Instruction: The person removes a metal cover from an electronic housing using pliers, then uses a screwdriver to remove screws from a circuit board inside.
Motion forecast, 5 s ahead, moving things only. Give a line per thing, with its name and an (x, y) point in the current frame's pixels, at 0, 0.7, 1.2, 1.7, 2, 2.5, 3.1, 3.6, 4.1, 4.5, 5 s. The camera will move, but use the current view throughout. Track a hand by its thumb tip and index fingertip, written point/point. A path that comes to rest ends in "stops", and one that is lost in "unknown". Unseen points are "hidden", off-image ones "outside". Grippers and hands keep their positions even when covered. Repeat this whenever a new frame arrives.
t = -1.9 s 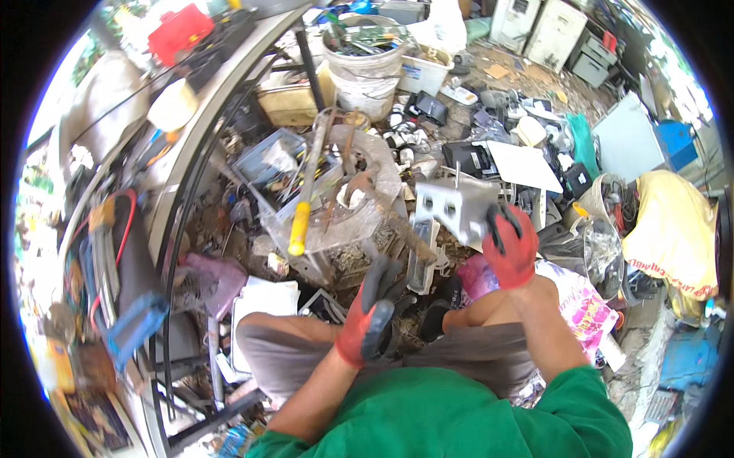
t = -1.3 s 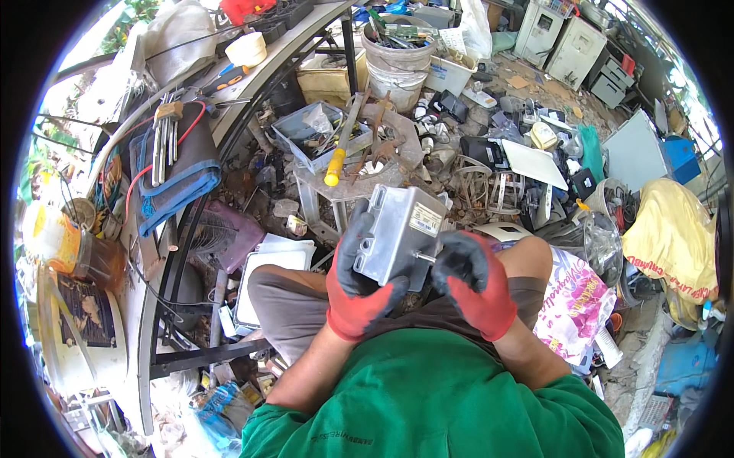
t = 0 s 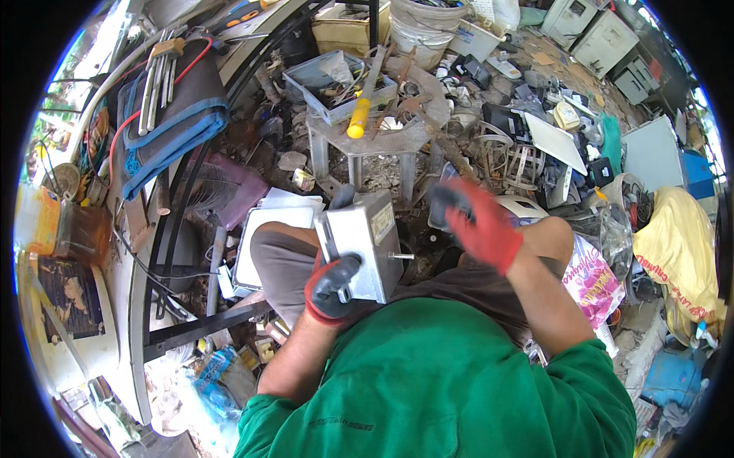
grey metal electronic housing: (353, 248) (308, 251) (317, 252) (363, 239) (379, 223) (374, 231) (377, 244) (382, 264) (383, 264) (387, 268) (365, 251)
grey metal cover with label: (387, 244) (328, 246) (324, 249) (370, 240) (384, 224) (382, 231) (381, 237) (389, 260) (391, 261) (396, 266) (376, 246)
pliers with yellow-orange handles: hidden hidden hidden (431, 150) (423, 162) (466, 138) (556, 247) (452, 285) (445, 260) (442, 261) (435, 268)
left hand: (355, 266)/(348, 196) (287, 262)/(311, 205) (300, 249)/(323, 221) (346, 228)/(365, 224) (400, 233)/(398, 220) (354, 218)/(382, 223) (346, 225)/(385, 211) (335, 246)/(384, 221) (334, 234)/(394, 210) (341, 237)/(394, 214) (320, 237)/(363, 203)
right hand: (439, 220)/(440, 184) (423, 153)/(419, 143) (511, 95)/(506, 87) (443, 155)/(442, 152) (432, 166)/(435, 165) (478, 144)/(479, 131) (599, 223)/(584, 202) (468, 318)/(453, 272) (456, 266)/(467, 234) (448, 311)/(447, 271) (470, 329)/(462, 294)

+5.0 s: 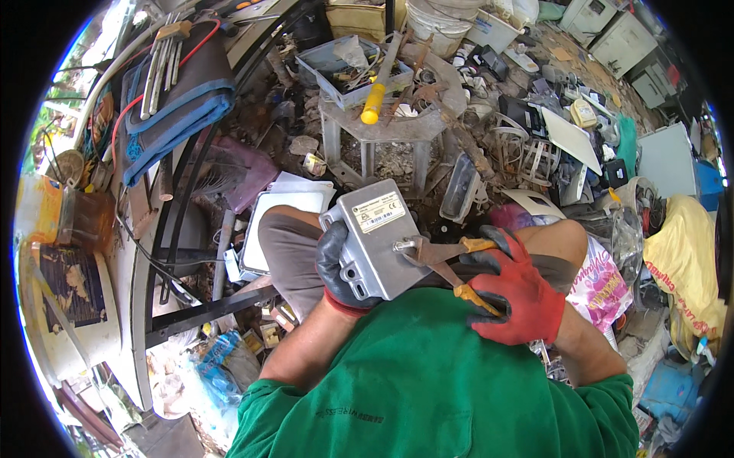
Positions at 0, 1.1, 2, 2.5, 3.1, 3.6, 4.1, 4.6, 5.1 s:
grey metal electronic housing: (376, 242) (385, 252) (375, 261) (370, 257) (372, 260) (377, 264) (383, 267) (377, 257) (380, 249)
grey metal cover with label: (388, 237) (398, 249) (397, 253) (390, 254) (390, 258) (397, 262) (401, 254) (401, 246) (388, 249)
pliers with yellow-orange handles: (447, 262) (449, 268) (447, 280) (442, 280) (444, 280) (452, 287) (455, 276) (457, 265) (442, 264)
left hand: (330, 225)/(376, 191) (347, 221)/(400, 201) (376, 256)/(361, 206) (341, 297)/(349, 201) (344, 293)/(364, 203) (342, 294)/(381, 207) (300, 296)/(353, 203) (344, 242)/(385, 219) (332, 228)/(390, 209)
right hand: (478, 327)/(473, 291) (488, 316)/(482, 290) (477, 329)/(468, 305) (475, 336)/(467, 306) (473, 334)/(468, 307) (482, 338)/(477, 313) (482, 334)/(479, 308) (484, 327)/(480, 297) (481, 311)/(475, 291)

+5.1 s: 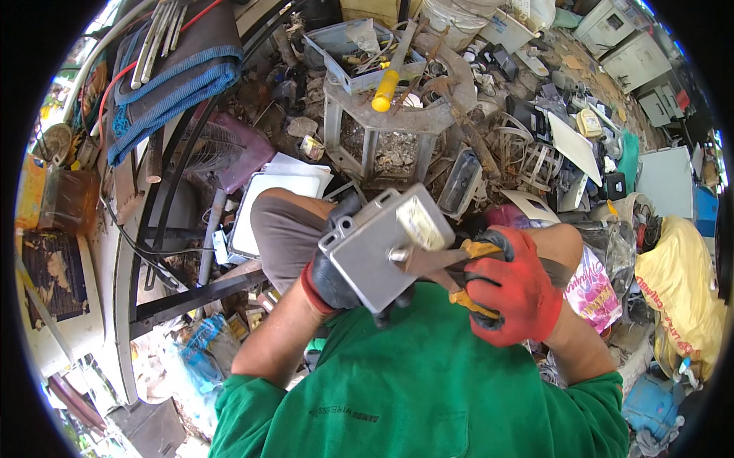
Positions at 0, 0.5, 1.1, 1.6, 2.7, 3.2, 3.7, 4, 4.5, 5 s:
grey metal electronic housing: (383, 247) (329, 216) (372, 224) (407, 276) (426, 263) (397, 242) (351, 238) (345, 235) (354, 232) (355, 225)
grey metal cover with label: (392, 247) (353, 206) (393, 210) (442, 262) (473, 249) (434, 234) (374, 229) (369, 226) (380, 225) (383, 214)
pliers with yellow-orange handles: (447, 268) (441, 123) stops
left hand: (334, 222)/(396, 204) (294, 228)/(322, 197) (366, 291)/(333, 191) (390, 318)/(383, 227) (408, 313)/(394, 209) (385, 316)/(333, 182) (349, 301)/(298, 189) (340, 286)/(300, 204) (348, 279)/(309, 197) (325, 232)/(333, 216)
right hand: (481, 317)/(478, 297) (434, 157)/(447, 143) (418, 229)/(404, 221) (432, 265)/(415, 249) (449, 254)/(438, 223) (432, 244)/(417, 218) (412, 256)/(402, 222) (424, 248)/(417, 221) (409, 260)/(397, 228) (418, 247)/(411, 218)

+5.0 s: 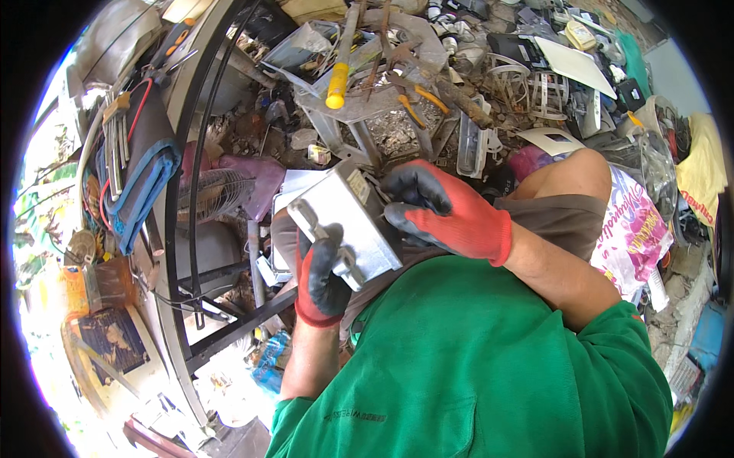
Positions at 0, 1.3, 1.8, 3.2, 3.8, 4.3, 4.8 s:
grey metal electronic housing: (344, 226) (358, 221) (359, 219) (359, 222) (359, 222) (356, 222) (353, 219)
left hand: (315, 241)/(324, 223) (309, 208)/(373, 196) (311, 212)/(369, 199) (329, 218)/(368, 199) (326, 220)/(359, 201) (324, 223)/(352, 200) (320, 222)/(347, 194)
right hand: (405, 230)/(391, 203) (399, 205)/(387, 191) (403, 204)/(384, 182) (418, 214)/(400, 195) (424, 218)/(401, 194) (420, 224)/(403, 202) (426, 207)/(410, 179)

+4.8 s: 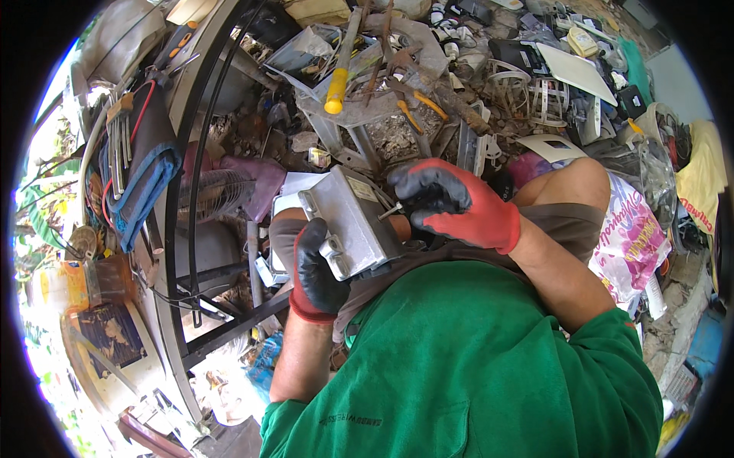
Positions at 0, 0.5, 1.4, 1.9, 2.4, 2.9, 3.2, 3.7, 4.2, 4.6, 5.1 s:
grey metal electronic housing: (347, 223) (350, 225) (370, 218) (391, 237) (364, 232) (357, 220) (405, 243) (345, 240) (355, 240) (353, 241) (407, 245)
grey metal cover with label: (369, 211) (371, 212) (400, 203) (425, 215) (389, 217) (381, 208) (426, 228) (488, 202) (459, 214) (538, 211) (620, 252)
left hand: (314, 226)/(342, 198) (322, 230)/(343, 203) (383, 266)/(318, 186) (393, 297)/(336, 200) (386, 291)/(314, 189) (347, 240)/(316, 189) (428, 300)/(383, 195) (335, 251)/(333, 179) (301, 232)/(356, 192) (319, 224)/(369, 199) (355, 225)/(427, 199)
right hand: (418, 212)/(403, 185) (411, 218)/(398, 213) (407, 223)/(387, 207) (418, 244)/(395, 213) (415, 236)/(402, 221) (441, 206)/(425, 154) (434, 282)/(409, 195) (494, 196)/(454, 157) (474, 174)/(423, 184) (553, 198)/(523, 183) (625, 237)/(629, 230)

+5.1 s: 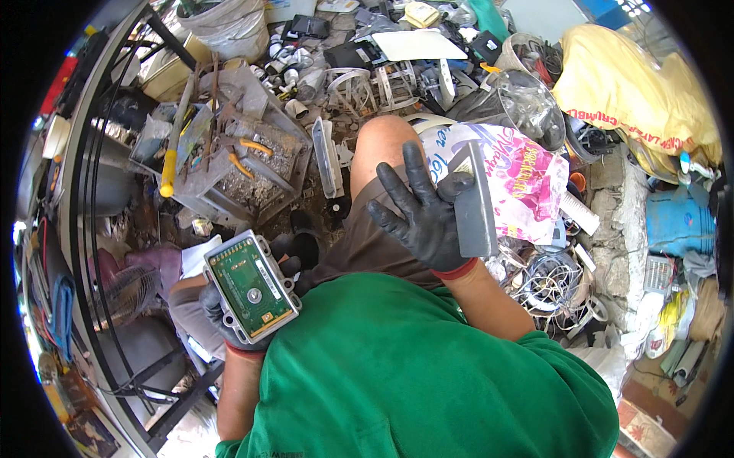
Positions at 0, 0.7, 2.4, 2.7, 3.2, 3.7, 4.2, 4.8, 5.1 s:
grey metal electronic housing: (251, 287) (240, 282) (265, 290) (248, 299) (239, 308) (229, 331) (214, 323) (190, 332) (196, 330)
left hand: (200, 287)/(258, 239) (210, 279)/(247, 249) (225, 291)/(264, 215) (222, 303)/(250, 230) (208, 316)/(232, 250) (205, 349)/(223, 285) (198, 344)/(204, 282) (176, 361)/(173, 276) (175, 350)/(177, 281)
right hand: (479, 182)/(467, 174) (489, 197)/(462, 195) (356, 321)/(334, 258) (300, 324)/(276, 285) (274, 329)/(243, 294) (277, 170)/(265, 167) (306, 237)/(297, 222) (285, 257)/(263, 248) (277, 264)/(259, 251)

